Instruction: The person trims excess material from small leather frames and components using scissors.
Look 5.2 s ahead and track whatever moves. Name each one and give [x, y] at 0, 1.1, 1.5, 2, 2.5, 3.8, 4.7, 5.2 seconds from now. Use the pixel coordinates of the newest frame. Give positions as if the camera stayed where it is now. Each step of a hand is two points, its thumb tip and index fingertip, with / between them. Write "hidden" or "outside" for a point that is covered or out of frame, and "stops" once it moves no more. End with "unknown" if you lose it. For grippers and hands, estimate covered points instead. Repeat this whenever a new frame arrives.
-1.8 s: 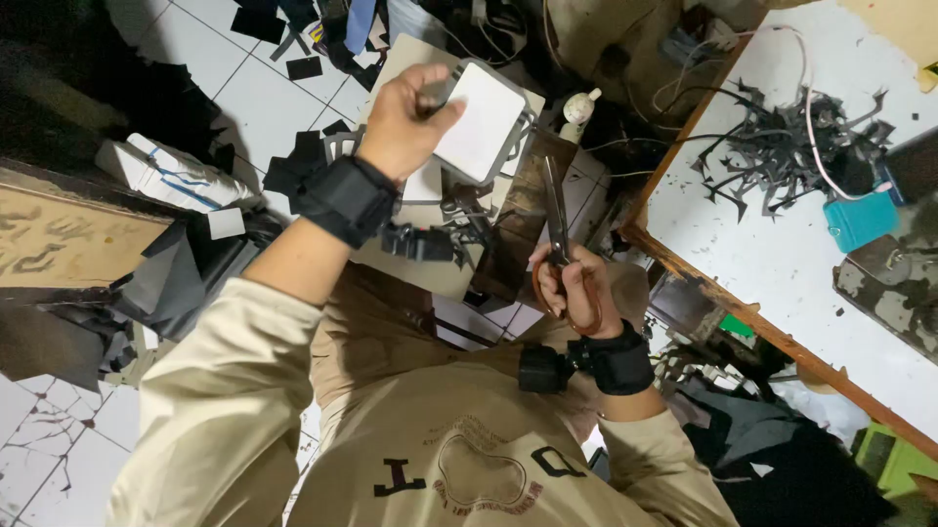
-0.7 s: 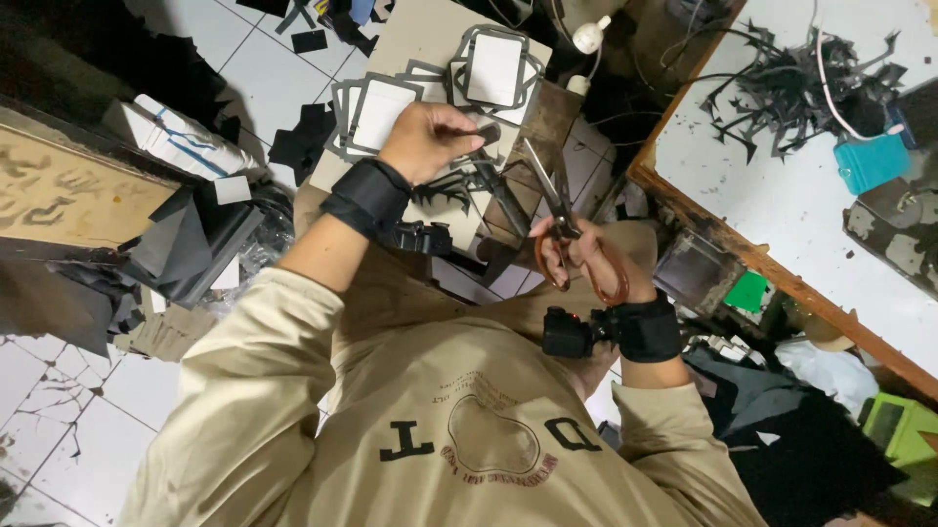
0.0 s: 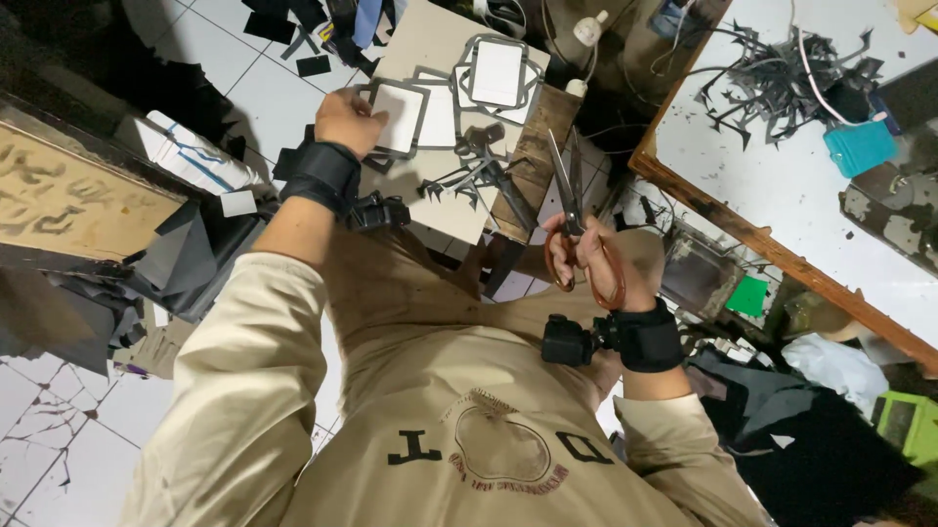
scissors with orange handles: [573, 220] [537, 166] [544, 153] [562, 164] [566, 166] [537, 165] [523, 177] [498, 183]
gray leather frame with white card: [394, 117] [435, 110] [490, 142] [508, 150] [510, 153] [481, 141] [439, 126] [409, 104]
left hand: [385, 114]/[367, 114] [413, 129]/[398, 129] [461, 166]/[449, 152] [463, 156]/[455, 151] [466, 165]/[463, 159] [457, 170]/[455, 150] [407, 148]/[398, 129] [383, 108]/[341, 60]
right hand: [593, 229]/[547, 229] [540, 178]/[513, 178] [502, 168]/[511, 146] [519, 176]/[531, 156] [523, 178]/[535, 162] [538, 182]/[515, 145] [526, 194]/[497, 181] [497, 199]/[476, 200]

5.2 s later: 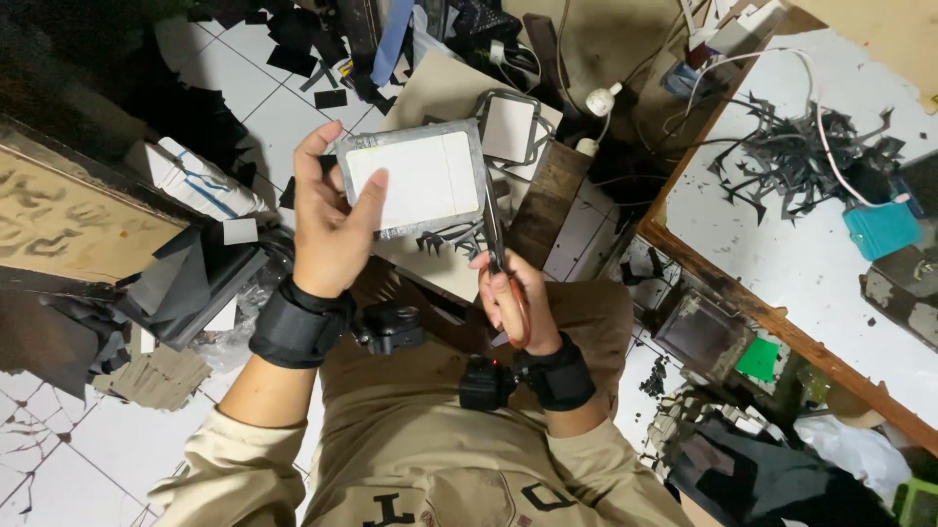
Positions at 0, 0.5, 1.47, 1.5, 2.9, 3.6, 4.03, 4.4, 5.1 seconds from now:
gray leather frame with white card: [413, 177] [411, 184] [431, 215] [432, 217] [446, 242] [449, 239] [444, 233] [424, 213] [421, 242]
left hand: [386, 181]/[349, 131] [402, 191]/[352, 126] [417, 219]/[383, 160] [419, 222]/[386, 162] [440, 234]/[435, 200] [441, 243]/[437, 196] [434, 237]/[429, 186] [406, 209]/[398, 168] [418, 225]/[432, 197]
right hand: [494, 272]/[475, 267] [494, 285]/[455, 266] [505, 276]/[465, 249] [506, 274]/[466, 242] [485, 268]/[481, 258] [498, 271]/[483, 225] [505, 275]/[480, 257] [503, 277]/[479, 266] [505, 275]/[475, 241]

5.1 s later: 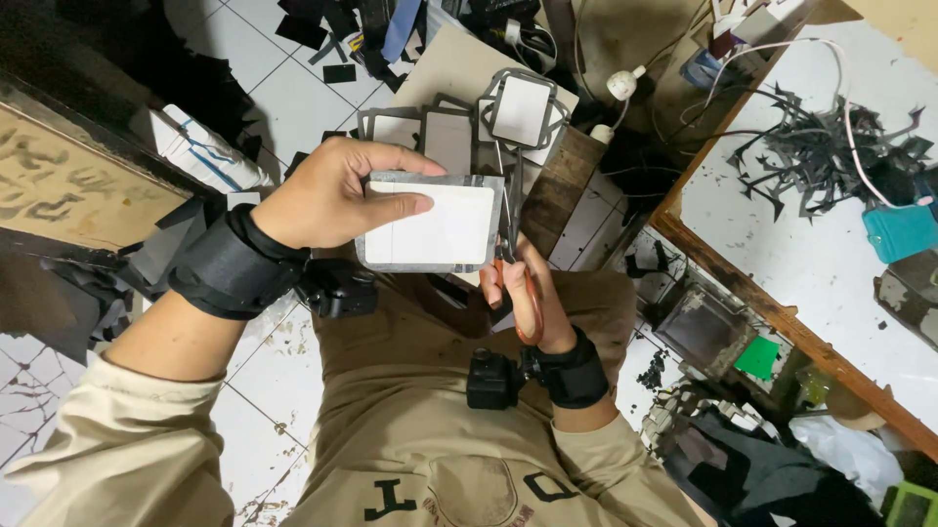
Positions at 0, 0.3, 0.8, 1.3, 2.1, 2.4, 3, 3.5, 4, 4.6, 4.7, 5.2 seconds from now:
scissors with orange handles: [510, 249] [509, 250] [524, 257] [543, 260] [557, 268] [540, 263] [520, 246] [531, 246] [563, 237] [563, 241] [563, 242] [569, 245]
gray leather frame with white card: [429, 224] [431, 225] [429, 237] [421, 243] [509, 117] stops
left hand: [426, 206]/[441, 177] [430, 209]/[448, 180] [424, 220]/[451, 191] [421, 231]/[447, 208] [557, 233]/[572, 206] [540, 214]/[533, 211] [502, 125]/[492, 132] [494, 126]/[475, 133] [468, 137]/[467, 133] [468, 142]/[464, 134] [467, 148]/[458, 134] [475, 158]/[463, 142]
right hand: [514, 262]/[484, 226] [507, 265]/[485, 223] [526, 285]/[501, 273] [551, 286]/[526, 278] [574, 286]/[533, 285] [570, 282]/[514, 276] [470, 265]/[518, 232] [486, 249]/[522, 230] [518, 242]/[546, 231] [520, 244]/[546, 234] [521, 245]/[547, 236] [526, 248]/[551, 239]

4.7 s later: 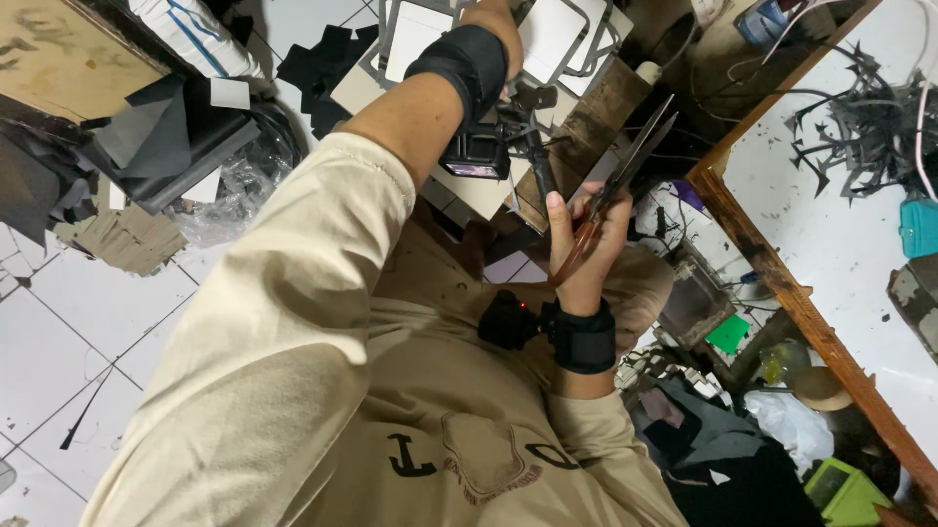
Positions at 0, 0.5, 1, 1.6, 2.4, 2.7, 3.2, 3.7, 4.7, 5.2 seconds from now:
gray leather frame with white card: [495, 52] [495, 52] [495, 52] [495, 52] [495, 52] [505, 51] [507, 48] [521, 38] [460, 55] [505, 33]
left hand: [499, 69]/[491, 49] [502, 83]/[490, 62] [495, 82]/[490, 67] [447, 9]/outside [474, 89]/[473, 19] [489, 75]/outside [487, 73]/outside [499, 56]/outside [436, 59]/outside [468, 21]/[456, 9]

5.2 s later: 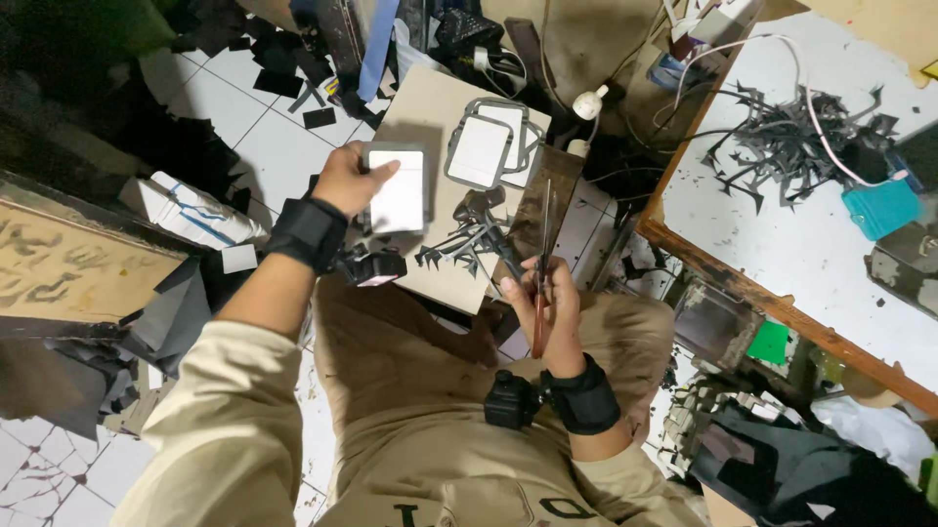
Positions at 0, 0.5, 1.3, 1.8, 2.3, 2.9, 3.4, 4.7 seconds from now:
scissors with orange handles: [541, 272] [521, 242] [497, 264] [500, 271] [500, 280] [514, 264] [495, 267] [501, 281]
gray leather frame with white card: [396, 189] [458, 252] [445, 249] [437, 248] [417, 242] [447, 281] [428, 236] [404, 216]
left hand: [397, 166]/[388, 159] [457, 240]/[453, 218] [433, 249]/[432, 226] [426, 248]/[426, 229] [404, 236]/[407, 215] [429, 253]/[421, 215] [405, 246]/[399, 216] [390, 211]/[387, 181]
right hand: [506, 282]/[526, 269] [484, 251]/[503, 235] [486, 285]/[483, 241] [493, 289]/[478, 275] [498, 307]/[483, 293] [479, 271]/[481, 253] [497, 280]/[470, 249] [501, 303]/[482, 293]

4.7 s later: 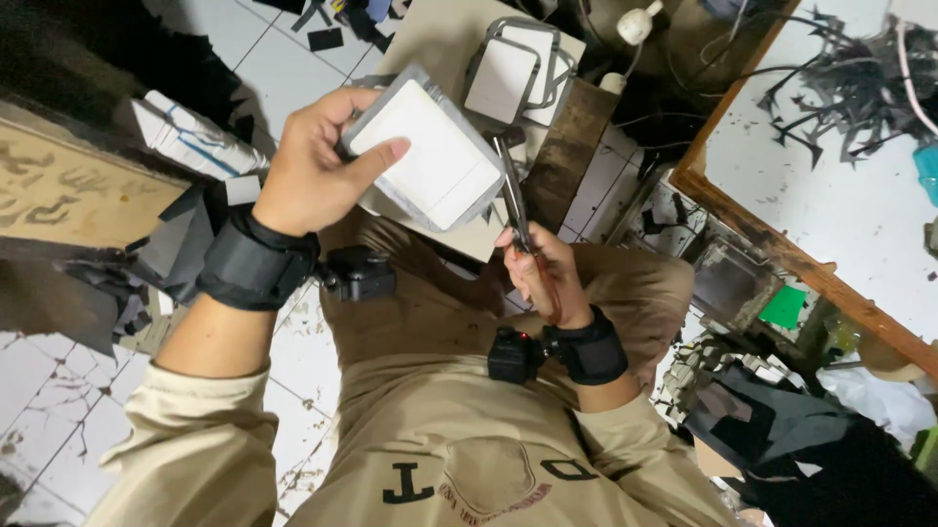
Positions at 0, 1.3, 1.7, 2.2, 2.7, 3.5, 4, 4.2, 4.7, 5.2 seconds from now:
scissors with orange handles: [523, 234] [530, 204] [533, 209] [536, 215] [526, 227] [512, 231] [513, 234] [514, 234] [528, 240] [542, 249]
gray leather frame with white card: [422, 154] [472, 181] [477, 186] [472, 189] [433, 163] [432, 212] [430, 212] [432, 212] [426, 226] [426, 237]
left hand: [404, 146]/[402, 110] [458, 199]/[453, 147] [461, 205]/[457, 149] [454, 207]/[451, 150] [409, 164]/[411, 125] [420, 195]/[444, 163] [419, 194]/[442, 166] [420, 196]/[443, 168] [415, 208]/[444, 184] [421, 218]/[447, 197]
right hand: [523, 259]/[501, 245] [526, 223]/[501, 190] [524, 226]/[516, 179] [533, 236]/[510, 220] [529, 251]/[504, 238] [509, 246]/[485, 217] [506, 252]/[483, 227] [506, 251]/[487, 230] [533, 278]/[508, 256] [537, 280]/[528, 270]

